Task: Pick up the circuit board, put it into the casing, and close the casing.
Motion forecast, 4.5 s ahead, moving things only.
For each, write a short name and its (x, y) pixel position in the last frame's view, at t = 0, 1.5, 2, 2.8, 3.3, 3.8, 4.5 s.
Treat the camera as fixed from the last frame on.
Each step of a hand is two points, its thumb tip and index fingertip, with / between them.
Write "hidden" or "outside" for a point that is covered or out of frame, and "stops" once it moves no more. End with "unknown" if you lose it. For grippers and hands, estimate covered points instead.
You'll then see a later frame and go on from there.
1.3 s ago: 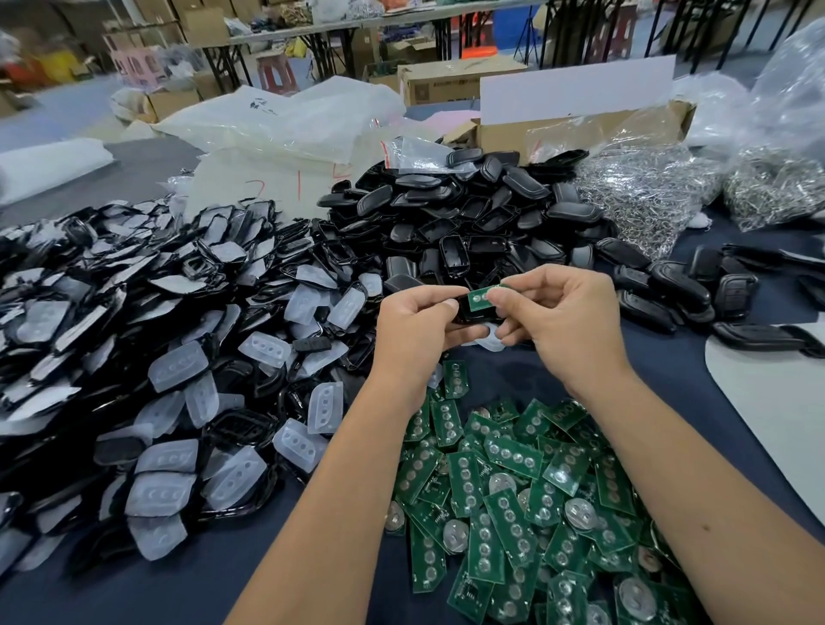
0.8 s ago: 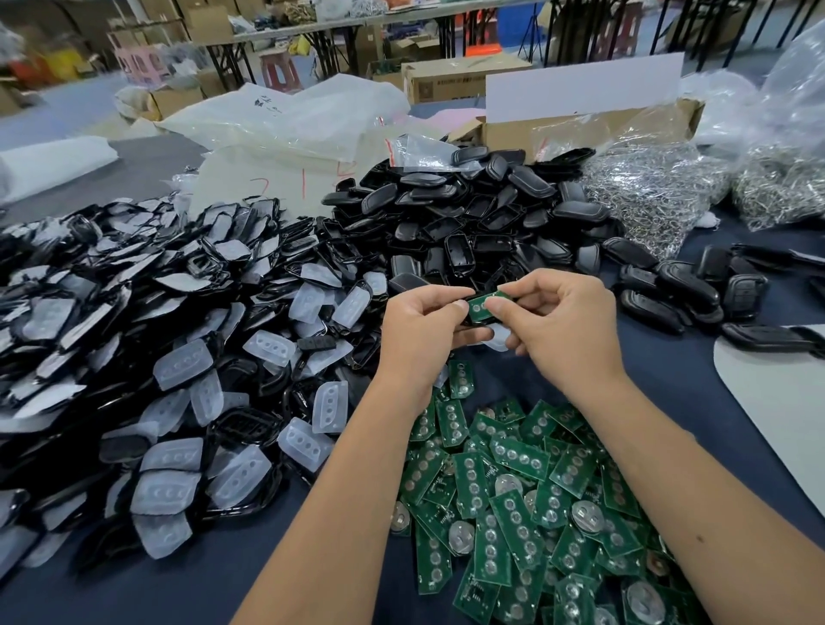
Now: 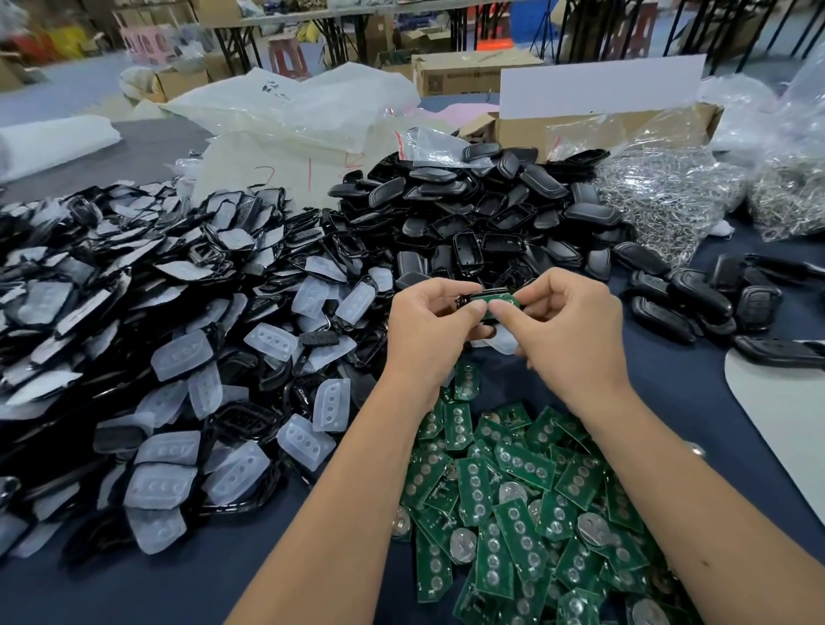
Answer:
green circuit board: (492, 303) (190, 252) hidden hidden hidden hidden hidden
black key fob casing shell: (487, 300) (174, 250) (484, 311) hidden hidden hidden hidden
black key fob cover with button pad: hidden hidden (522, 285) (510, 303) (504, 299) (508, 295) (478, 306)
left hand: (476, 309)/(478, 294) (177, 250)/(147, 235) (483, 307)/(493, 287) (487, 303)/(491, 309) (485, 302)/(488, 297) (490, 307)/(490, 305) (477, 296)/(483, 288)
right hand: (491, 299)/(514, 307) (290, 274)/(292, 283) (530, 267)/(522, 272) (523, 283)/(537, 275) (514, 296)/(519, 274) (514, 295)/(515, 282) (531, 288)/(516, 272)

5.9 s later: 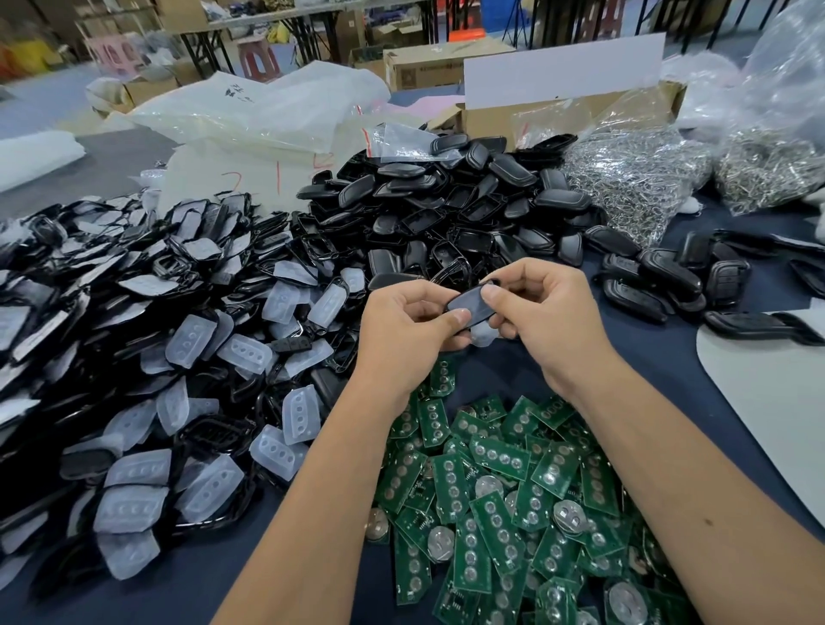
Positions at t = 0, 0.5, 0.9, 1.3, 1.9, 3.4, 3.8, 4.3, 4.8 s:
green circuit board: hidden hidden hidden hidden (457, 317) (457, 315) (452, 312) (435, 295) hidden
black key fob casing shell: hidden hidden hidden hidden (457, 319) (457, 317) (453, 314) (435, 293) (466, 288)
black key fob cover with button pad: (472, 307) (469, 301) (467, 303) (462, 304) (460, 280) (508, 275) (498, 274) (477, 293) (479, 296)
left hand: (463, 315)/(466, 307) (450, 306)/(456, 302) (459, 302)/(463, 294) (454, 303)/(460, 293) (435, 274)/(454, 296) (460, 305)/(442, 281) (455, 315)/(445, 294) (432, 296)/(426, 293) (467, 295)/(464, 290)
right hand: (488, 290)/(485, 291) (484, 287)/(486, 290) (485, 288)/(487, 293) (477, 292)/(483, 274) (468, 293)/(468, 295) (514, 262)/(513, 257) (505, 269)/(501, 254) (494, 285)/(475, 268) (490, 292)/(481, 278)

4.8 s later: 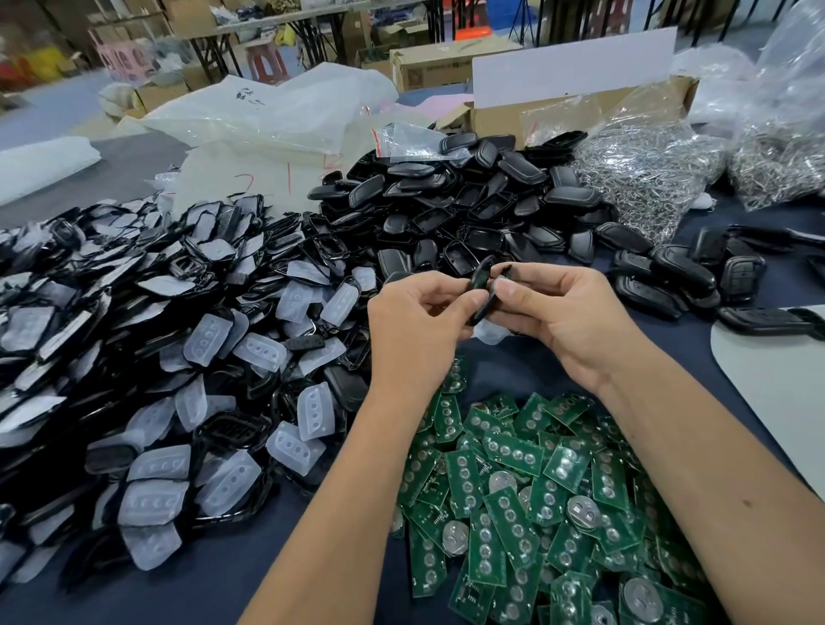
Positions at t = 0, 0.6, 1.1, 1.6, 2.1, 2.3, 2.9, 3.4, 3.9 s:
black key fob casing shell: (478, 286) (493, 292) (498, 306) (496, 297) (477, 287) (488, 288) (481, 289) (480, 289) (464, 292)
black key fob cover with button pad: (491, 294) (498, 290) (500, 301) (499, 294) (477, 283) (488, 286) (481, 286) (480, 285) (464, 289)
left hand: (479, 292)/(476, 288) (491, 310)/(494, 290) (480, 317)/(488, 291) (489, 321)/(472, 284) (492, 305)/(480, 272) (480, 292)/(483, 249) (467, 290)/(475, 258) (462, 292)/(467, 265) (440, 282)/(451, 278)
right hand: (502, 289)/(492, 276) (493, 275)/(501, 278) (493, 301)/(496, 290) (478, 312)/(486, 292) (496, 277)/(484, 299) (502, 279)/(478, 293) (500, 273)/(482, 291) (498, 265)/(491, 296) (477, 291)/(480, 309)

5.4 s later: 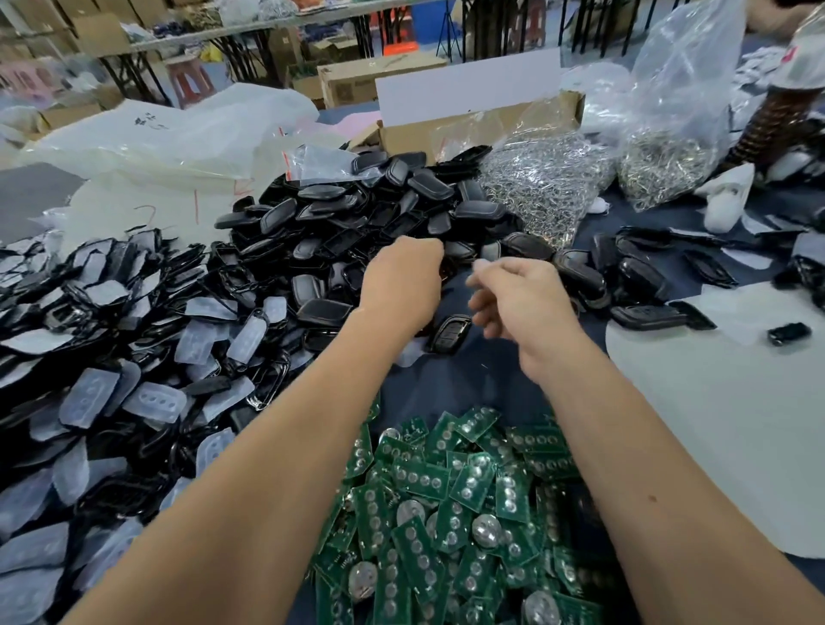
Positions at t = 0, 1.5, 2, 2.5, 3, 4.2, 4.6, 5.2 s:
green circuit board: hidden (396, 313) (387, 304) (373, 320) (373, 322) (374, 324) (371, 329) (36, 303)
black key fob casing shell: hidden (362, 328) (367, 327) (363, 332) (367, 331) (371, 317) (367, 323) (10, 299)
left hand: (427, 268)/(430, 263) (348, 309)/(363, 308) (349, 321)/(369, 310) (351, 321)/(366, 318) (358, 320)/(368, 317) (374, 329)/(367, 310) (369, 334)/(364, 315) (37, 284)/(40, 284)
right hand: (474, 267)/(467, 292) (394, 296)/(398, 287) (403, 297)/(408, 289) (389, 309)/(396, 305) (386, 314)/(396, 309) (385, 314)/(400, 315) (385, 322)/(394, 307) (177, 352)/(173, 338)

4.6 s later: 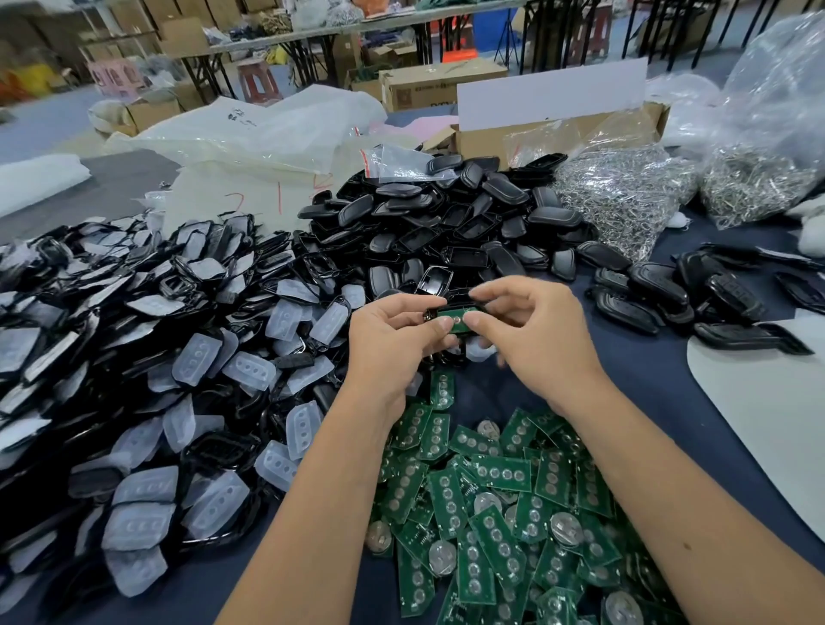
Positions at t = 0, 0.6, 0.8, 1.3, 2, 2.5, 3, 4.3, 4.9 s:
green circuit board: (458, 320) (189, 267) (120, 292) (213, 279) (455, 364) (455, 364) (455, 364) (460, 366) (432, 317)
black key fob casing shell: (454, 313) (171, 262) (101, 290) (200, 274) (456, 365) (456, 365) (456, 365) (460, 367) (429, 316)
black key fob cover with button pad: hidden hidden hidden (328, 284) (469, 318) (480, 301) (478, 295) (494, 281) (469, 308)
left hand: (446, 326)/(443, 308) (176, 253)/(179, 253) (99, 279)/(94, 282) (198, 261)/(198, 256) (438, 292)/(447, 297) (458, 318)/(461, 307) (458, 312)/(462, 310) (477, 361)/(435, 346) (426, 305)/(418, 299)
right hand: (464, 315)/(473, 303) (275, 325)/(272, 312) (192, 357)/(170, 349) (336, 292)/(331, 291) (472, 305)/(460, 298) (481, 289)/(495, 257) (494, 291)/(492, 274) (501, 271)/(491, 260) (482, 298)/(465, 291)

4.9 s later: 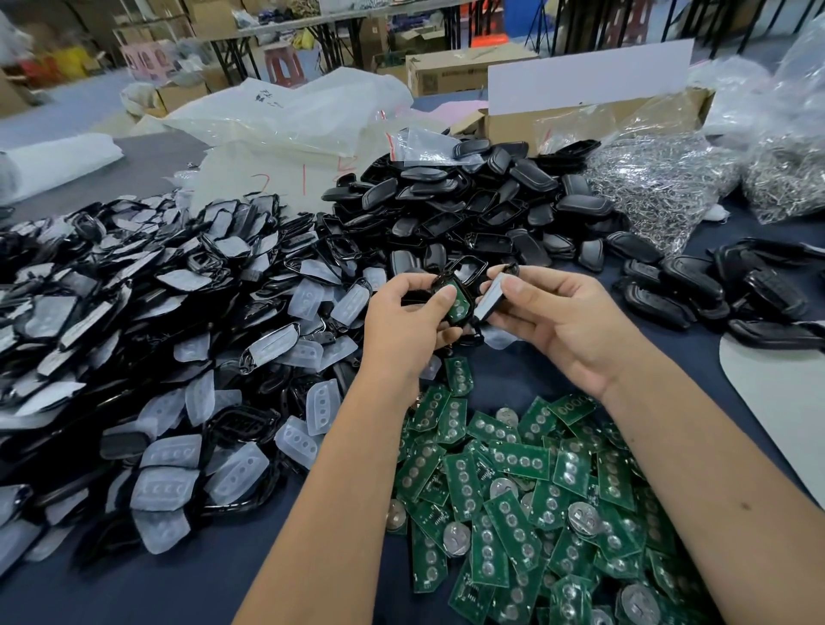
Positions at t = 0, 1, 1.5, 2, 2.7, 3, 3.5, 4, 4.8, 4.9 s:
green circuit board: (455, 302) hidden hidden hidden hidden hidden hidden (481, 298) hidden hidden
black key fob casing shell: (452, 300) (496, 301) (487, 306) (493, 310) (499, 313) (497, 315) (496, 305) (481, 299) hidden hidden
black key fob cover with button pad: (494, 294) (506, 294) (493, 301) (498, 306) (502, 310) (501, 312) (502, 301) (511, 295) (511, 272) (505, 277)
left hand: (449, 290)/(441, 284) (502, 315)/(504, 293) (490, 318)/(494, 297) (494, 320)/(498, 302) (488, 326)/(488, 315) (489, 326)/(489, 317) (501, 317)/(490, 311) (478, 308)/(472, 295) (492, 286)/(502, 260) (495, 297)/(502, 264)
right hand: (508, 284)/(490, 277) (504, 287)/(503, 285) (502, 280)/(503, 280) (508, 296)/(500, 286) (504, 298)/(500, 295) (506, 298)/(500, 297) (498, 291)/(494, 286) (521, 281)/(500, 280) (504, 291)/(502, 255) (499, 299)/(496, 259)

